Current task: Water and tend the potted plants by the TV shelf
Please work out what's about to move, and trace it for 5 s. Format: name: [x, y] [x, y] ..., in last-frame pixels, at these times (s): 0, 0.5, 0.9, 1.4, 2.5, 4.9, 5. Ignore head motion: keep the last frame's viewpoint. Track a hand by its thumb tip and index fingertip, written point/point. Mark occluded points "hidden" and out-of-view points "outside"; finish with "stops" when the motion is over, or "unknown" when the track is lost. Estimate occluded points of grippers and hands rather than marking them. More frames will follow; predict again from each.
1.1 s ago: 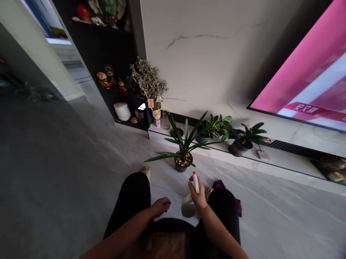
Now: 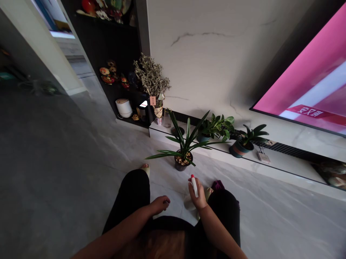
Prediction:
white spray bottle with red nozzle: [192, 196] [192, 195] [194, 200] [194, 207] [198, 201] [197, 207] [197, 208]
right hand: [190, 184]/[188, 180] [192, 183]/[190, 179] [192, 186]/[190, 184] [191, 192]/[188, 189] [198, 189]/[198, 185] [195, 190]/[196, 193] unknown

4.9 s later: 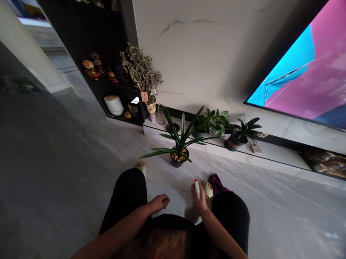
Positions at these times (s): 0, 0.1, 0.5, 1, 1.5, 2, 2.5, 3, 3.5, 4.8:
white spray bottle with red nozzle: [194, 203] [194, 203] [193, 205] [190, 202] [188, 199] [190, 199] [191, 201] [193, 203] [197, 188] [213, 217]

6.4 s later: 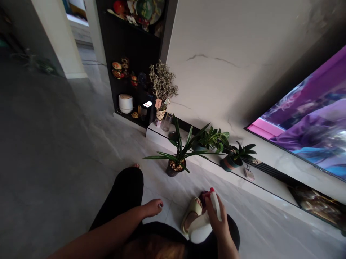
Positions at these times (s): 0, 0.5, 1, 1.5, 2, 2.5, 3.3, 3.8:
white spray bottle with red nozzle: [205, 220] [203, 219] [198, 215] [193, 208] [188, 198] [186, 196] [180, 194] [177, 194]
left hand: [161, 211]/[162, 208] [161, 212]/[163, 209] [160, 211]/[163, 209] [160, 211]/[163, 209] [160, 210]/[162, 208] [159, 210]/[161, 208] [161, 223]/[168, 209] [169, 209]/[171, 199]
right hand: [207, 197]/[204, 196] [206, 197]/[203, 195] [202, 193]/[200, 190] [198, 189]/[198, 183] [193, 180]/[192, 173] [190, 179]/[189, 172] unknown

